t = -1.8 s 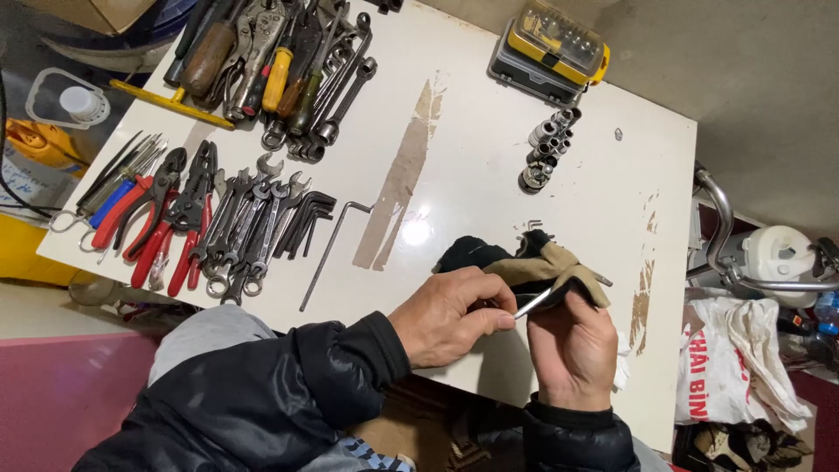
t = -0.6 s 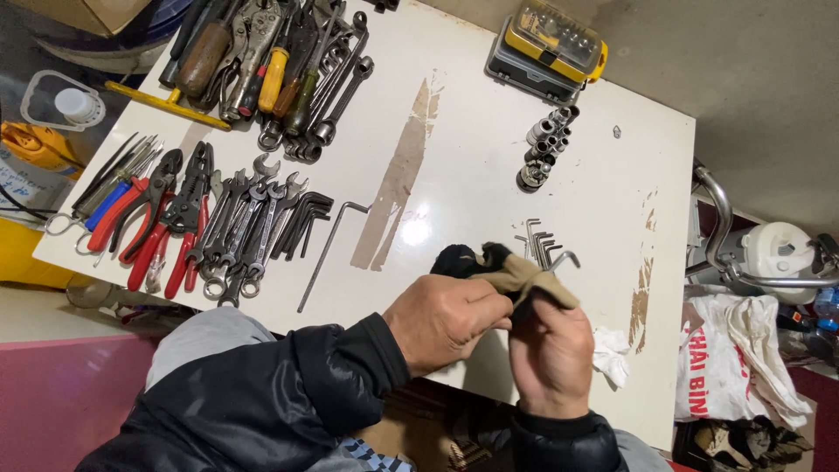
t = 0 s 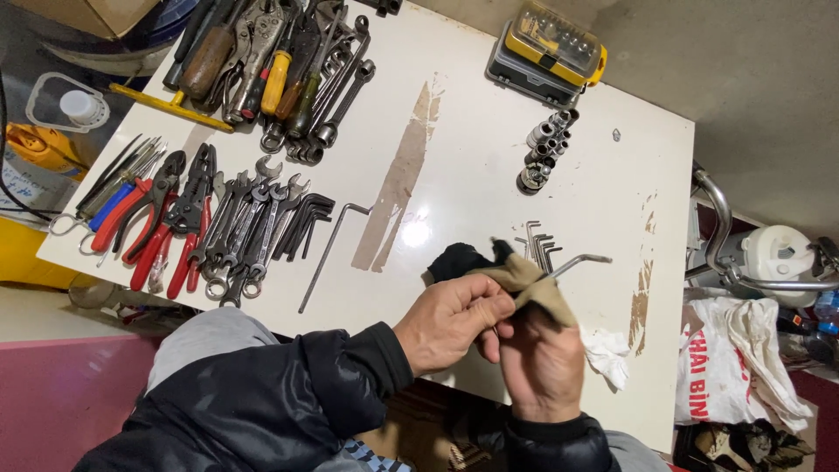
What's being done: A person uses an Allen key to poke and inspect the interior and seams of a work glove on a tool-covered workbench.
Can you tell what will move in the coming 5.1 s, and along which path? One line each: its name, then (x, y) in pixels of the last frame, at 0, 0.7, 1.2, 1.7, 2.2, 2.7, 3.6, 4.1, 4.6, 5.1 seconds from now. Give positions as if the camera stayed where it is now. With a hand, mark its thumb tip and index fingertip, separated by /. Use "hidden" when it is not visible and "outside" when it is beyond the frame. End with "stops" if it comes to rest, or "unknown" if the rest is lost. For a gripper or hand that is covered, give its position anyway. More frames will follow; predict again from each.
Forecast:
silver double-bent Allen key: (544, 281) (547, 286) (539, 286) (538, 288) (541, 294) (537, 277) (541, 283) (527, 277) (521, 305) (520, 283)
black and tan striped cloth glove: (506, 275) (531, 271) (510, 276) (532, 277) (535, 273) (512, 276) (516, 276) (506, 284) (526, 277) (513, 285)
left hand: (509, 300)/(509, 316) (509, 290)/(522, 329) (505, 301)/(499, 304) (508, 301)/(506, 315) (510, 313)/(497, 312) (513, 320)/(507, 328) (507, 306)/(498, 297) (495, 300)/(491, 295) (499, 317)/(493, 313) (500, 316)/(505, 306)
right hand: (527, 295)/(516, 273) (580, 288)/(571, 260) (527, 298)/(517, 294) (550, 293)/(532, 281) (567, 287)/(554, 253) (521, 301)/(520, 316) (541, 302)/(529, 309) (501, 301)/(499, 308) (556, 284)/(540, 255) (519, 300)/(512, 294)

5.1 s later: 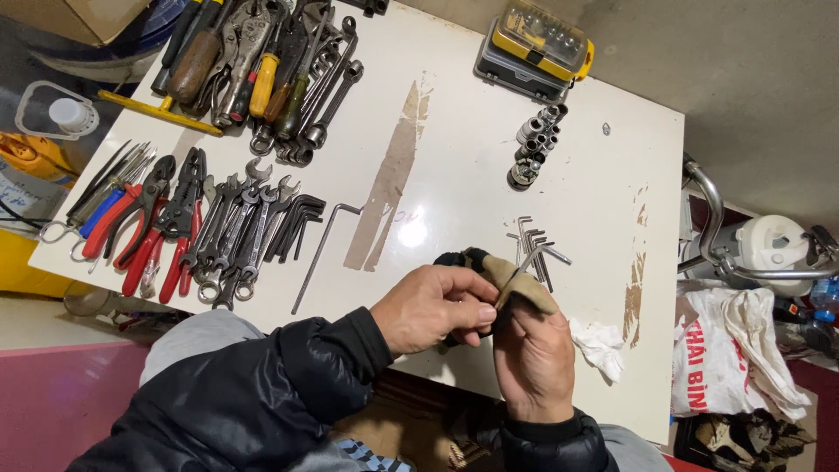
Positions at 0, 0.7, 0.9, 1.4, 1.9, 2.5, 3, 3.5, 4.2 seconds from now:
silver double-bent Allen key: (513, 279) (501, 308) (494, 311) (495, 317) (491, 303) (501, 302) (496, 304) (495, 299) (506, 312)
black and tan striped cloth glove: (506, 282) (509, 280) (491, 279) (502, 283) (495, 279) (517, 318) (518, 300) (515, 294) (530, 303)
left hand: (494, 313)/(499, 303) (486, 334)/(483, 332) (487, 336)/(489, 335) (491, 338)/(487, 351) (494, 308)/(494, 333) (488, 302)/(496, 328) (495, 298)/(503, 328) (489, 295)/(497, 323) (495, 306)/(499, 339)
right hand: (511, 296)/(504, 291) (528, 273)/(533, 264) (503, 287)/(519, 269) (530, 272)/(535, 269) (512, 291)/(522, 268) (528, 294)/(536, 317) (523, 276)/(529, 270) (529, 295)/(539, 268) (545, 303)/(549, 291)

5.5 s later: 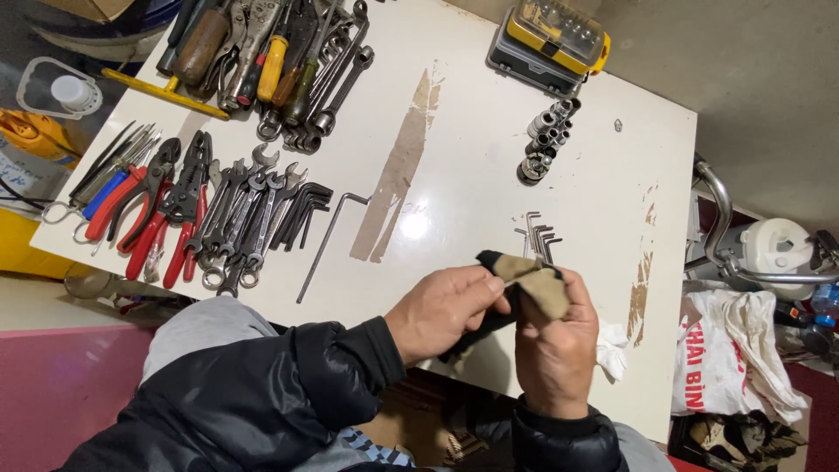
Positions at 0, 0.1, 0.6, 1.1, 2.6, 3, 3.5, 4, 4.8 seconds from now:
silver double-bent Allen key: (502, 286) (504, 291) (512, 299) (502, 282) (495, 302) (497, 297) (508, 295) (500, 290) (505, 298)
black and tan striped cloth glove: (518, 291) (514, 286) (517, 289) (536, 270) (511, 291) (510, 282) (524, 274) (510, 279) (515, 276)
left hand: (496, 281)/(501, 312) (499, 286)/(496, 315) (508, 304)/(518, 330) (508, 298)/(512, 312) (495, 311)/(465, 333) (498, 307)/(475, 335) (494, 303)/(505, 319) (469, 298)/(500, 286) (490, 299)/(500, 302)
right hand: (515, 307)/(537, 275) (521, 289)/(529, 275) (537, 286)/(536, 293) (556, 286)/(553, 287) (526, 283)/(538, 278) (525, 286)/(539, 272) (568, 279)/(578, 265) (551, 279)/(551, 267) (561, 276)/(562, 262)

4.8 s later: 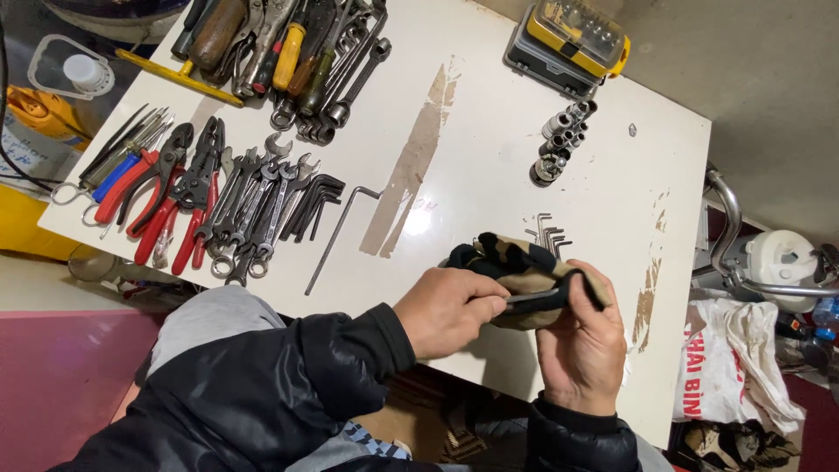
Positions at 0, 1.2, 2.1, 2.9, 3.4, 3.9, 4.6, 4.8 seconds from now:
silver double-bent Allen key: (516, 299) (515, 290) (512, 257) (528, 267) (552, 252) (556, 230) (489, 215) (479, 218)
black and tan striped cloth glove: (527, 278) (519, 268) (529, 270) (518, 280) (532, 309) (553, 298) (489, 293) (514, 292)
left hand: (502, 300)/(510, 303) (512, 298)/(519, 290) (501, 270)/(503, 275) (520, 282)/(520, 285) (543, 266)/(552, 277) (548, 242)/(553, 253) (483, 232)/(489, 238) (475, 232)/(480, 239)
right hand: (574, 280)/(575, 266) (547, 286)/(537, 262) (564, 281)/(546, 248) (577, 279)/(552, 260) (544, 312)/(568, 277) (613, 317)/(620, 299) (499, 322)/(499, 317) (559, 304)/(549, 304)

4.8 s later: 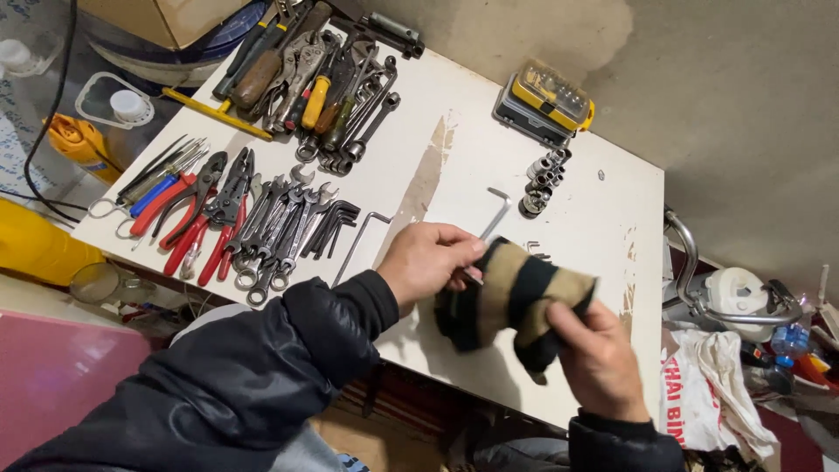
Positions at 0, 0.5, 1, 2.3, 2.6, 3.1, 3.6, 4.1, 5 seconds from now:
silver double-bent Allen key: (485, 235) (515, 280) (522, 290) (530, 321) (537, 299) (540, 304) (547, 304) (554, 302) (538, 309)
black and tan striped cloth glove: (515, 300) (507, 282) (551, 297) (546, 326) (566, 313) (551, 321) (553, 324) (558, 330) (563, 333)
left hand: (482, 246)/(486, 254) (513, 287)/(516, 301) (515, 297)/(521, 311) (516, 326)/(522, 336) (524, 302)/(522, 315) (536, 309)/(533, 321) (542, 315)/(552, 310) (543, 307)/(544, 324) (527, 299)/(520, 328)
right hand: (554, 308)/(546, 309) (531, 276)/(540, 269) (578, 272)/(592, 264) (588, 300)/(593, 291) (617, 289)/(620, 259) (575, 287)/(557, 279) (578, 288)/(548, 281) (582, 289)/(563, 285) (596, 301)/(579, 295)

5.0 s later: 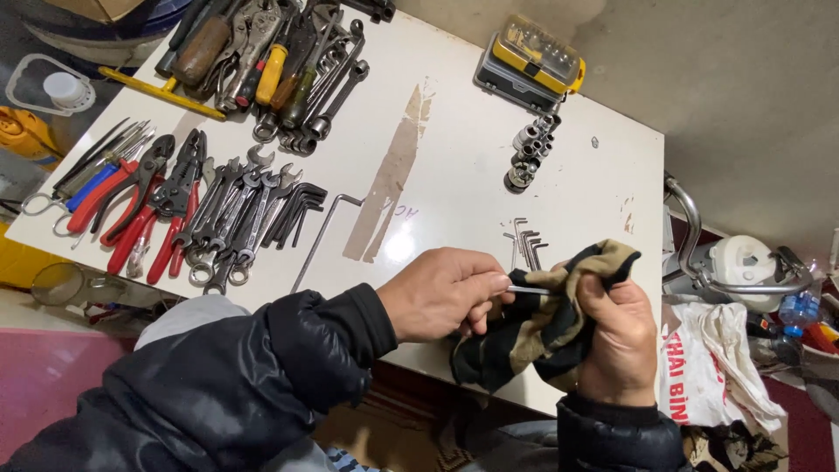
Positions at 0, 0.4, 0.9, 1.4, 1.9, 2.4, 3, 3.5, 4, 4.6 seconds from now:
black and tan striped cloth glove: (547, 316) (539, 308) (545, 323) (545, 307) (563, 299) (554, 311) (555, 306) (535, 303) (544, 305) (542, 303)
left hand: (505, 279)/(499, 312) (519, 315)/(519, 331) (508, 295)/(522, 322) (513, 302)/(521, 329) (512, 294)/(517, 321) (509, 286)/(511, 317) (519, 299)/(514, 332) (510, 299)/(489, 313) (511, 321)/(492, 333) (510, 306)/(506, 332)
right hand: (583, 279)/(564, 273) (548, 264)/(541, 269) (588, 267)/(570, 268) (567, 267)/(555, 263) (605, 267)/(582, 252) (586, 280)/(577, 259) (577, 266)/(577, 283) (549, 273)/(549, 273) (566, 271)/(565, 266) (561, 269)/(560, 267)

